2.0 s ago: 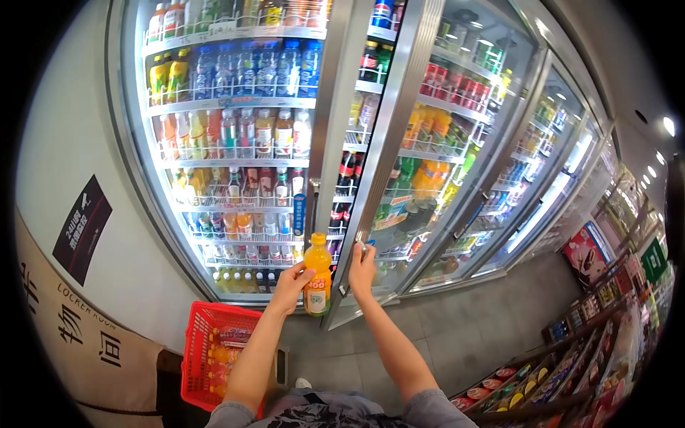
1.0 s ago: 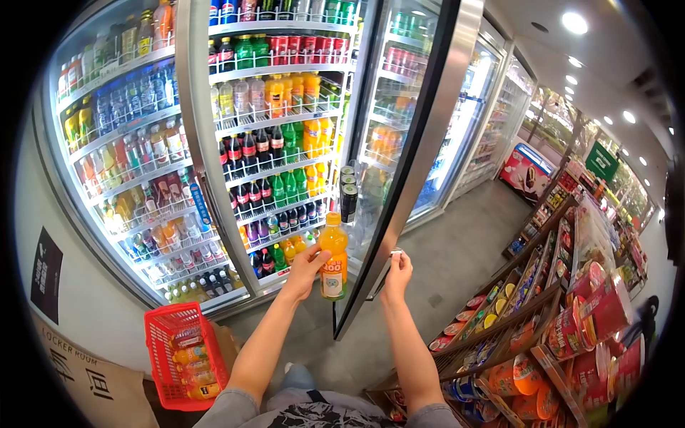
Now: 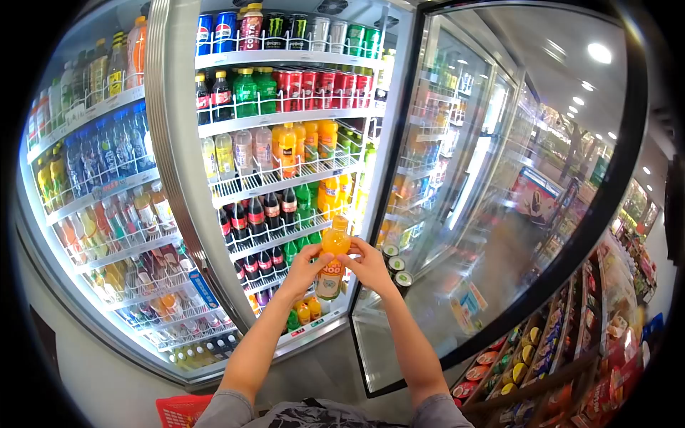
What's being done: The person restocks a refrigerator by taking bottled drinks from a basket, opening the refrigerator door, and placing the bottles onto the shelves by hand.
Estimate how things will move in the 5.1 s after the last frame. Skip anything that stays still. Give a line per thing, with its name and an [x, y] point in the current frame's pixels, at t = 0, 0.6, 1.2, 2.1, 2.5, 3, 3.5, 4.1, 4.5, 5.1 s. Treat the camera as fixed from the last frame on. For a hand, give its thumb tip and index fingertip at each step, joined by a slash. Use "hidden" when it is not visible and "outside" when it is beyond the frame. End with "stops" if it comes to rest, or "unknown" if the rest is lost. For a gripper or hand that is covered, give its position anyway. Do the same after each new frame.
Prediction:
orange Qoo juice bottle: [333, 258] [328, 227] [361, 183] [334, 136] [327, 129] [324, 136] [321, 136] stops
left hand: [330, 257]/[331, 249] [328, 225]/[327, 220] [358, 181]/[353, 180] [330, 139]/[329, 131] [325, 132]/[322, 124] [322, 140]/[318, 133] [319, 145]/[313, 137] [320, 171]/[313, 157] [308, 206]/[303, 196] [266, 286]/[256, 270]
right hand: [339, 258]/[344, 239] [336, 227]/[339, 214] [365, 180]/[370, 168] [340, 139]/[346, 125] [333, 133]/[339, 120] [328, 141]/[333, 131] [322, 143]/[330, 133] [334, 163]/[343, 152] [348, 194]/[354, 182] [305, 229]/[305, 212]

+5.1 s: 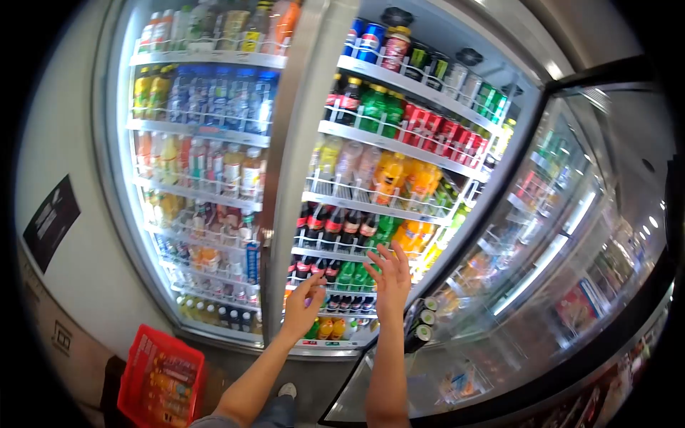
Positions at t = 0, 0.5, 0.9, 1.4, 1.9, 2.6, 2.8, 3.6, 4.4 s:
orange Qoo juice bottle: [171, 385] [171, 385] [171, 385] [171, 385] [171, 385] [169, 385] [168, 386] [131, 360] [201, 281]
left hand: [322, 292]/[320, 274] [180, 313]/[174, 296] [99, 296]/[99, 286] [108, 349]/[110, 346] [135, 380]/[134, 377] [162, 387]/[165, 388] [159, 386]/[165, 388] [124, 358]/[128, 356] [201, 280]/[201, 269]
right hand: [388, 259]/[393, 243] [247, 284]/[250, 264] [157, 287]/[154, 274] [123, 322]/[120, 319] [134, 351]/[133, 352] [160, 374]/[161, 373] [158, 377]/[160, 374] [130, 352]/[130, 347] [206, 279]/[209, 262]

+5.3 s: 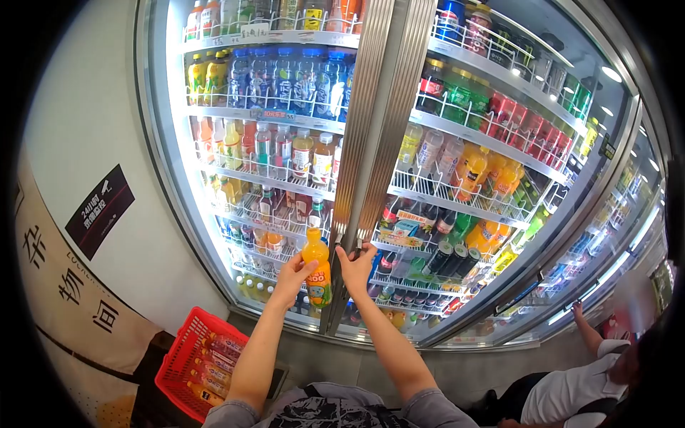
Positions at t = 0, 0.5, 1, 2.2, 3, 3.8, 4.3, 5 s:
orange Qoo juice bottle: [317, 269] [307, 295] [289, 310] outside outside [483, 313] [484, 267] [532, 278]
glass refrigerator door with metal frame: [476, 198] [474, 202] [472, 217] [550, 330] [608, 314] stops
left hand: [315, 262]/[316, 252] [305, 286]/[305, 277] [291, 302]/[295, 290] outside outside [480, 306]/[482, 287] [483, 264]/[483, 255] [522, 279]/[521, 265]
right hand: [338, 249]/[362, 246] [338, 247]/[362, 246] [352, 273]/[361, 275] outside outside [480, 311]/[500, 290] [480, 271]/[496, 253] [522, 284]/[534, 267]

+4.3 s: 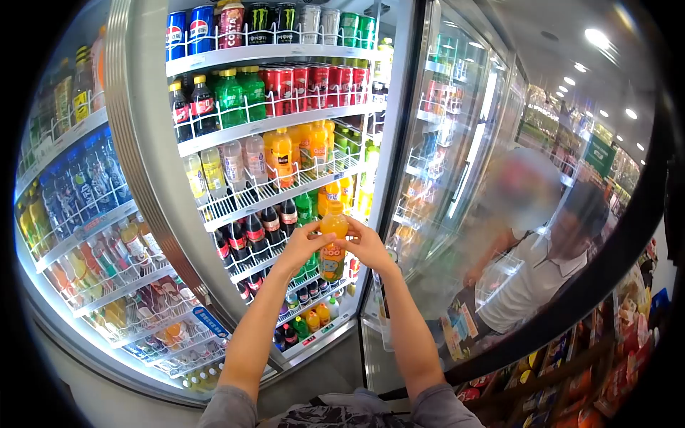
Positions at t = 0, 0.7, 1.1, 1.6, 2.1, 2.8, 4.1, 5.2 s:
orange Qoo juice bottle: [333, 242] [380, 220] [359, 177] [346, 130] [342, 130] [336, 135] [336, 141] [336, 141]
left hand: [334, 235]/[331, 226] [385, 217]/[376, 206] [364, 180]/[351, 166] [348, 138]/[338, 123] [344, 136]/[335, 123] [343, 145]/[329, 130] [335, 237]/[331, 223] [231, 410]/[221, 395]
right hand: [337, 242]/[342, 216] [389, 220]/[390, 199] [367, 182]/[370, 160] [353, 138]/[355, 118] [345, 136]/[350, 120] [342, 148]/[347, 126] [364, 223]/[362, 211] [270, 375]/[262, 357]

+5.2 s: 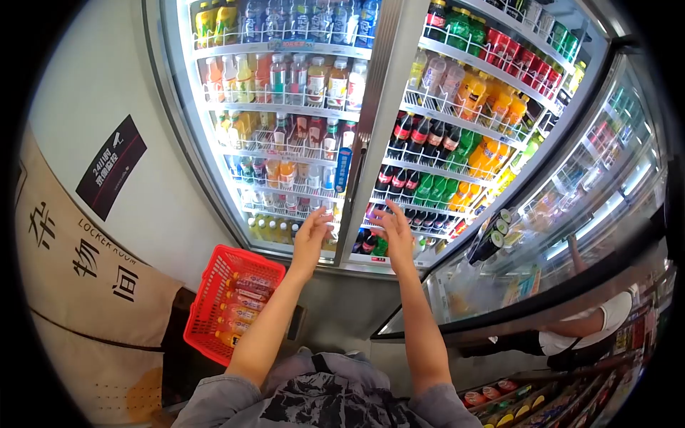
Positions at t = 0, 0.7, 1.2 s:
left hand: [324, 224]/[326, 208] [225, 243]/[228, 230] [181, 286]/[182, 278]
right hand: [385, 217]/[387, 202] [287, 239]/[288, 222] [222, 265]/[221, 254]

